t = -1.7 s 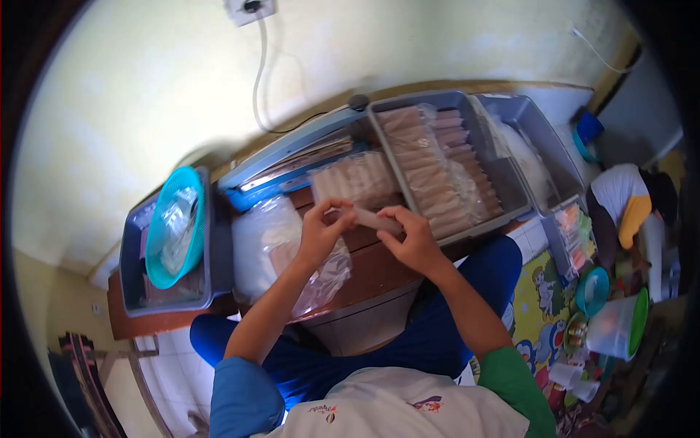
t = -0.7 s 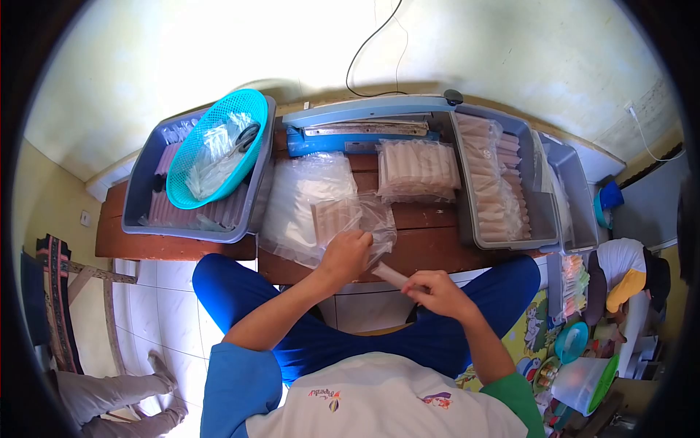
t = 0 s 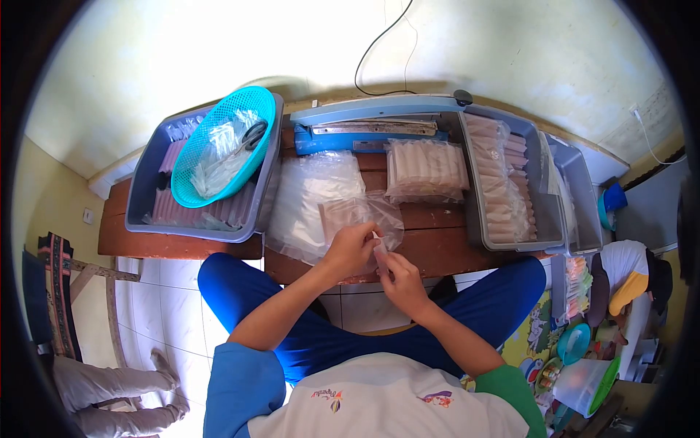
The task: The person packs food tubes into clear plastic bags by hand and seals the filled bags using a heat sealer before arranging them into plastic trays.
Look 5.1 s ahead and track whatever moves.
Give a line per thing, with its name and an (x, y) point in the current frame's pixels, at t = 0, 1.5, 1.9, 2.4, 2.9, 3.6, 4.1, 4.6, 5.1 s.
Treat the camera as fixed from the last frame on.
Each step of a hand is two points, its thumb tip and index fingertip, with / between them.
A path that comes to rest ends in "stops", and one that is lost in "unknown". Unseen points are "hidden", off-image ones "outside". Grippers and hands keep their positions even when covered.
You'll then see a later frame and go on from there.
clear plastic bag of food tubes: (359, 222) (357, 222) (356, 222) (355, 222) (356, 219) (341, 219) stops
pinkish-brown food tube: (382, 257) (380, 225) (375, 222) (369, 220) hidden hidden hidden hidden hidden
left hand: (378, 242)/(378, 235) (370, 255)/(366, 253) (368, 262)/(365, 255) (370, 265)/(365, 259) (406, 241)/(404, 237) (514, 171)/(515, 165) (508, 174)/(505, 165) (509, 173)/(505, 166) (509, 171)/(510, 159)
right hand: (384, 270)/(377, 254) (382, 245)/(375, 214) (375, 245)/(366, 216) (375, 241)/(362, 218) (416, 244)/(411, 215) (529, 168)/(530, 166) (522, 170)/(520, 159) (526, 170)/(523, 166) (527, 175)/(532, 163)

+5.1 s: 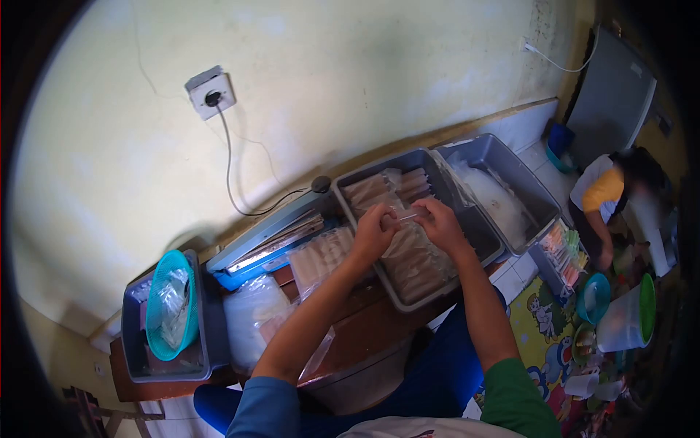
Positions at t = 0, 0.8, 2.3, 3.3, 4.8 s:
clear plastic bag of food tubes: (280, 334) (292, 331) (298, 327) stops
pinkish-brown food tube: (406, 217) (317, 329) (320, 346) (310, 319) (305, 320)
left hand: (397, 226)/(391, 215) (311, 354)/(287, 328) (313, 345)/(307, 345) (314, 346)/(309, 346) (304, 350)/(294, 327)
right hand: (417, 217)/(416, 204) (326, 330)/(325, 320) (323, 350)/(328, 349) (323, 332)/(308, 311) (321, 333)/(305, 318)

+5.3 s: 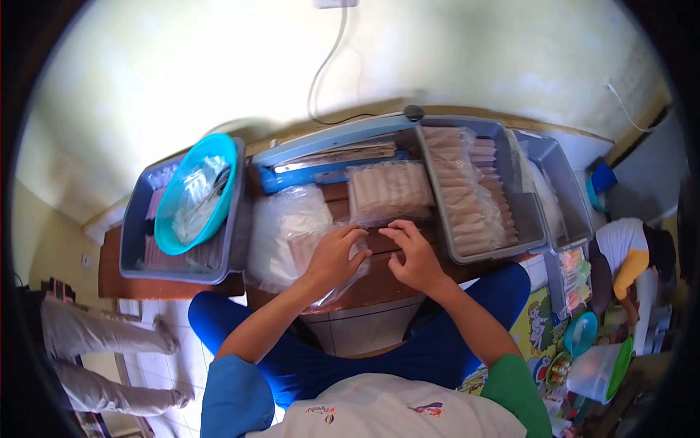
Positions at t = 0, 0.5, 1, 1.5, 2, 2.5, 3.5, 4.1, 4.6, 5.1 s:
pinkish-brown food tube: hidden (480, 157) (480, 157) (481, 157) (483, 151) (377, 236) (370, 295) (362, 280) (365, 264) (362, 257)
left hand: (367, 253)/(364, 234) (470, 191)/(470, 182) (477, 164)/(476, 155) (473, 167)/(469, 162) (471, 163)/(468, 152) (366, 231)/(370, 214) (349, 276)/(352, 267) (353, 272)/(349, 269) (357, 279)/(355, 275) (358, 281)/(354, 278)
right hand: (394, 255)/(385, 231) (494, 179)/(494, 174) (493, 160)/(494, 147) (492, 165)/(493, 155) (492, 162)/(494, 148) (391, 256)/(386, 244) (395, 306)/(380, 299) (362, 298)/(357, 288) (366, 286)/(372, 282) (370, 282)/(375, 269)

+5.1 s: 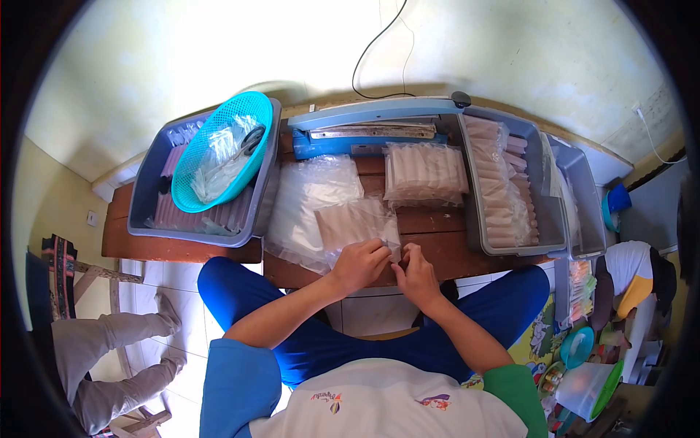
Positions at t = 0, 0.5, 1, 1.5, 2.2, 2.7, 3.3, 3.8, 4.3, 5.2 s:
left hand: (388, 259)/(385, 256) (390, 262)/(385, 259) (392, 262)/(385, 260) (392, 264)/(386, 261) (373, 250)/(377, 231) (367, 245)/(373, 226) (356, 249)/(358, 240) (357, 252)/(358, 248) stops
right hand: (399, 262)/(406, 249) (397, 261)/(401, 249) (400, 253)/(402, 250) (397, 244)/(397, 236) (393, 236)/(391, 221) (383, 237)/(386, 213) (377, 259)/(386, 254) (362, 251)/(373, 251) (361, 247)/(372, 246) (357, 253)/(361, 252)

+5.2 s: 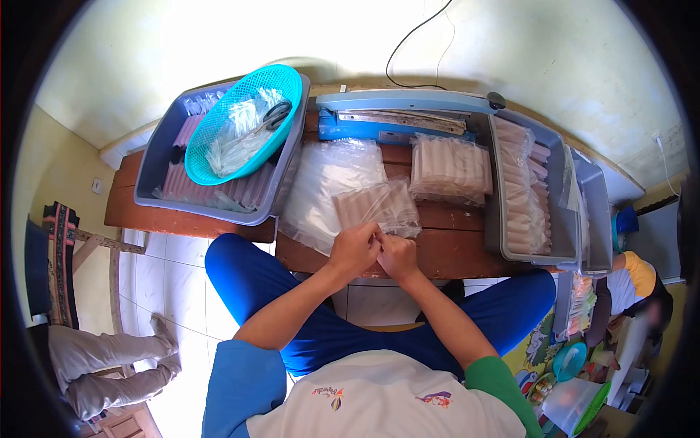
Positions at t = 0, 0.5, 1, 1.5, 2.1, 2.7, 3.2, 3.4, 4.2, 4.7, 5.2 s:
clear plastic bag of food tubes: (376, 210) (377, 210) (377, 210) (377, 209) (376, 209) (375, 207) (376, 211) (379, 211) (382, 218) (382, 224) (382, 226)
left hand: (377, 239)/(376, 235) (377, 240)/(376, 237) (379, 240)/(379, 236) (379, 240)/(380, 238) (380, 242)/(381, 237) (383, 246)/(383, 239) (388, 246)/(389, 240) (386, 244)/(388, 240) (353, 255)/(353, 247) (354, 267)/(352, 260) (351, 270)/(355, 260)
right hand: (376, 242)/(380, 242) (374, 241)/(379, 242) (397, 233)/(403, 230) (394, 230)/(400, 228) (390, 233)/(398, 234) (385, 231)/(395, 239) (403, 231)/(416, 214) (401, 234)/(408, 219) (434, 237)/(434, 226) (429, 256)/(427, 244) (427, 251)/(425, 242)

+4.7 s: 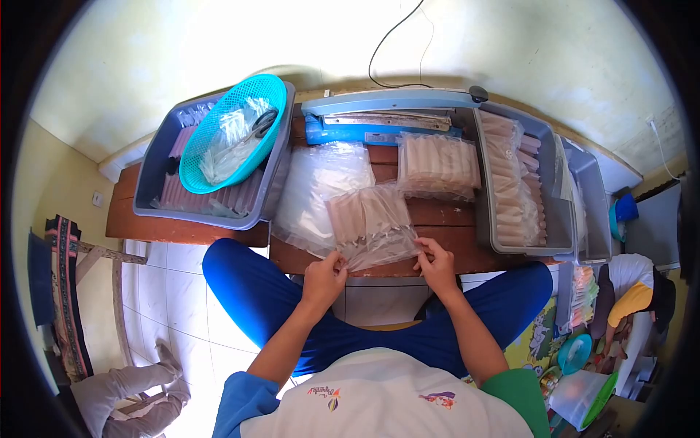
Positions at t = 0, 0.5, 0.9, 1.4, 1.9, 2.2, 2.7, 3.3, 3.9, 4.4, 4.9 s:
clear plastic bag of food tubes: (371, 223) (371, 225) (372, 221) (377, 219) (387, 215) (379, 234) (372, 239) (387, 235) (376, 240) (376, 244) (371, 240)
left hand: (345, 267)/(342, 261) (342, 270)/(346, 260) (340, 256)/(343, 253) (326, 198)/(327, 195) (326, 211)/(329, 208) (318, 236)/(317, 232) (323, 238)/(325, 226) (343, 186)/(343, 178) (336, 247)/(320, 241) (339, 268)/(333, 266) (327, 257)/(323, 246)
right hand: (419, 253)/(417, 241) (418, 248)/(414, 239) (420, 237)/(419, 233) (432, 207)/(431, 205) (422, 241)/(420, 237) (398, 276)/(396, 268) (414, 221)/(417, 219) (422, 250)/(425, 254) (413, 240)/(416, 239) (357, 198)/(356, 189) (367, 196)/(361, 188)

